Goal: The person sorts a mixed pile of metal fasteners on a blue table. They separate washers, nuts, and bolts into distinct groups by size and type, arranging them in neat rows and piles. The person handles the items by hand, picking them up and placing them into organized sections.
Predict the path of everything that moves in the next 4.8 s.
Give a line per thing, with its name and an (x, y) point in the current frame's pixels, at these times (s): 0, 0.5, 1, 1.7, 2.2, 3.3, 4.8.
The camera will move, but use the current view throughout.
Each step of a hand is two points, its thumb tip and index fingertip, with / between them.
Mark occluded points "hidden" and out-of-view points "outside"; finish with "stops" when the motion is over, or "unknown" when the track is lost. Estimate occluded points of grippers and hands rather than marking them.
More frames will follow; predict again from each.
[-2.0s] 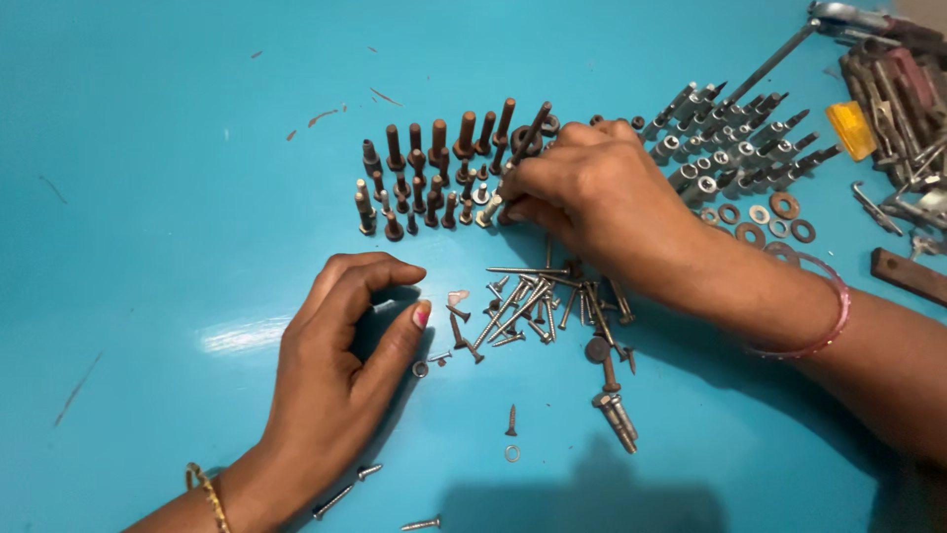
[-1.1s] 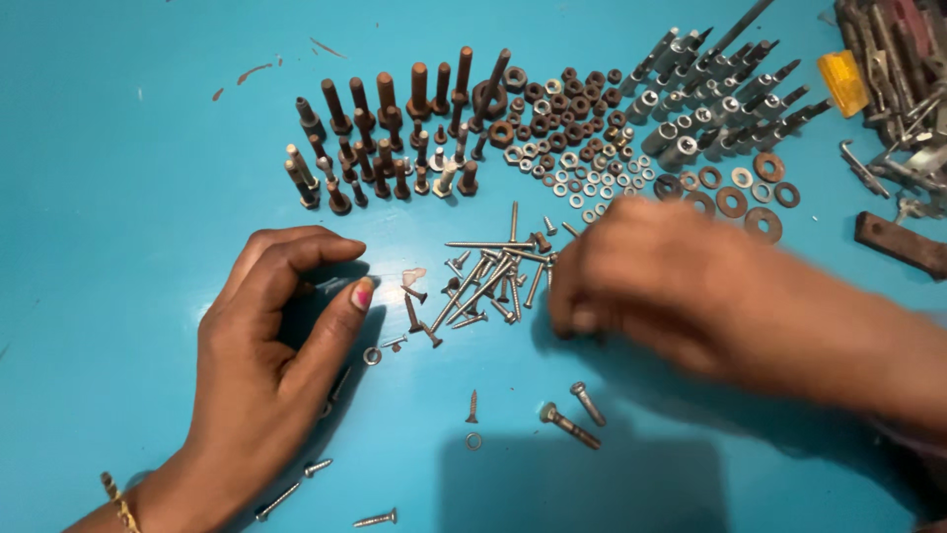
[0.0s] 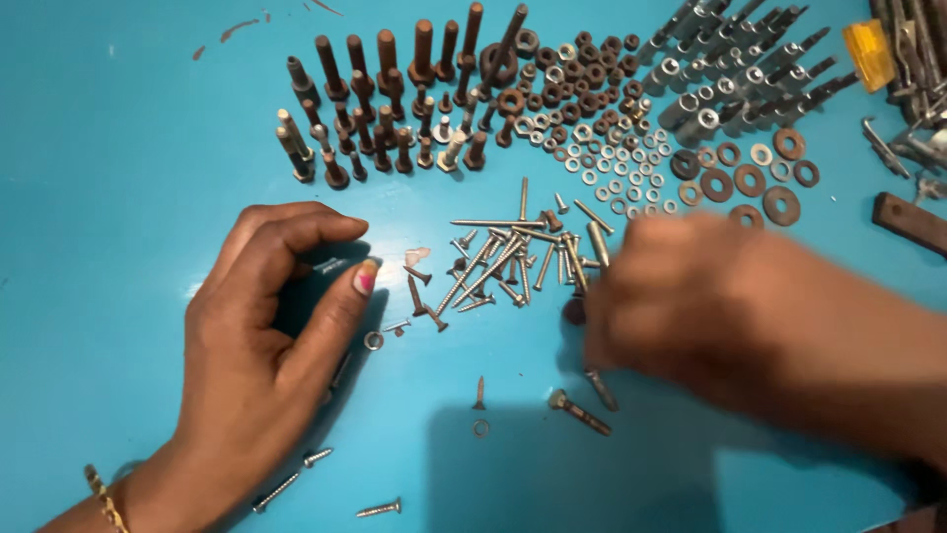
short silver bolt: (601, 389) (621, 363) (490, 151) (477, 152) (470, 177) stops
thick shiny hex bolt: (599, 246) (599, 246) (599, 246) (599, 246) (600, 252) hidden (520, 157)
long tarnished hex bolt: (579, 412) (579, 412) (579, 412) (579, 412) (579, 412) (579, 412) (561, 359)
left hand: (365, 276)/(347, 237) (365, 282)/(351, 243) (362, 278)/(349, 240) (366, 279)/(352, 244) (368, 284)/(355, 245) (366, 286)/(354, 249) (397, 304)/(391, 271)
right hand: (641, 372)/(601, 354) (645, 392)/(617, 356) (510, 158)/(508, 138) (495, 160)/(491, 130) (611, 268)/(620, 244) (649, 279)/(630, 223) (623, 377)/(621, 345)

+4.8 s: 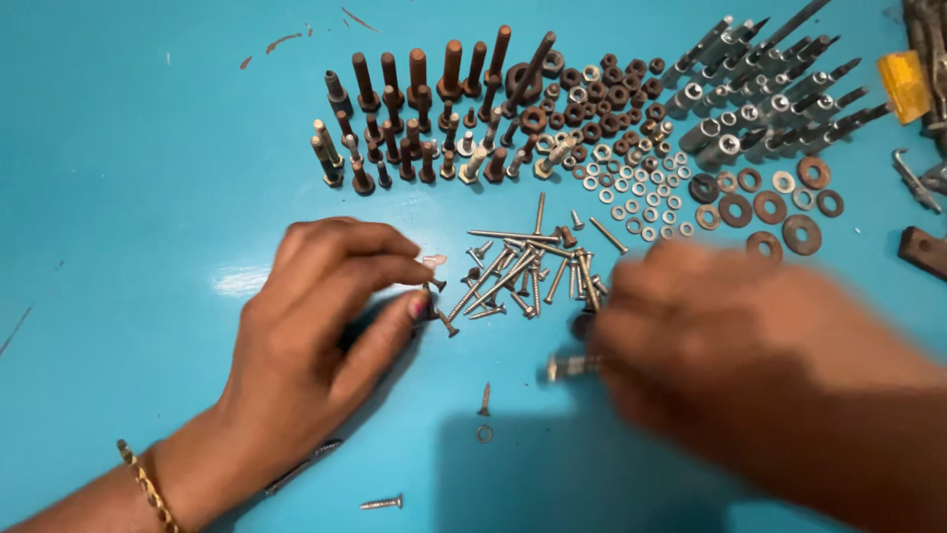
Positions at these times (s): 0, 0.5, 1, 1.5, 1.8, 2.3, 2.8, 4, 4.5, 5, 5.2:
long tarnished hex bolt: (577, 366) (629, 215) (574, 196) (567, 186) stops
bunch of silver screws: (519, 274) (560, 295) (574, 310) (546, 300) (537, 310) (532, 314) (523, 320) (524, 328) stops
left hand: (421, 299)/(419, 266) (561, 380)/(573, 251) (583, 381)/(567, 305) (556, 336)/(535, 280) (509, 284)/(525, 254) (516, 286)/(527, 274) (538, 326)/(539, 295) (520, 261)/(532, 234) stops
right hand: (635, 389)/(636, 358) (663, 201)/(647, 184) (607, 193)/(604, 161) (618, 252)/(617, 236) (573, 299)/(560, 275) (567, 303)/(565, 287) (599, 320)/(576, 285) (595, 242)/(600, 222) (634, 358)/(619, 341) (615, 346)/(617, 327) (608, 337)/(604, 322)

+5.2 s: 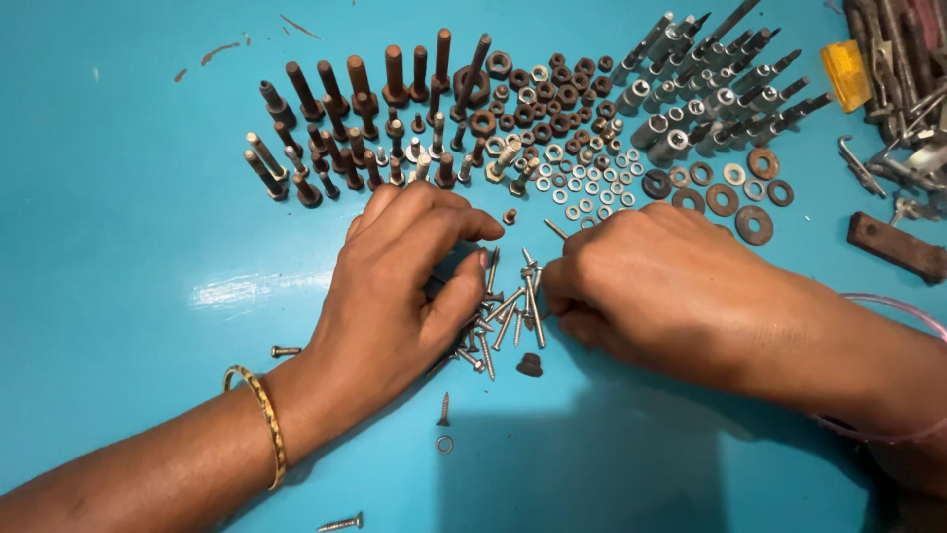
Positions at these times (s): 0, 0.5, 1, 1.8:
stubby rusty bolt: (509, 216) (509, 216) (514, 236) hidden
rusty pointed screw: hidden (603, 361) (593, 403) (593, 403)
small dark-headed fastener: hidden (574, 291) (586, 286) (608, 299)
left hand: (478, 264)/(488, 236) (484, 272)/(485, 237) (519, 264)/(500, 236) (510, 221)/(499, 210)
right hand: (573, 329)/(570, 314) (596, 304)/(550, 262) (606, 305)/(609, 284) (624, 315)/(631, 293)

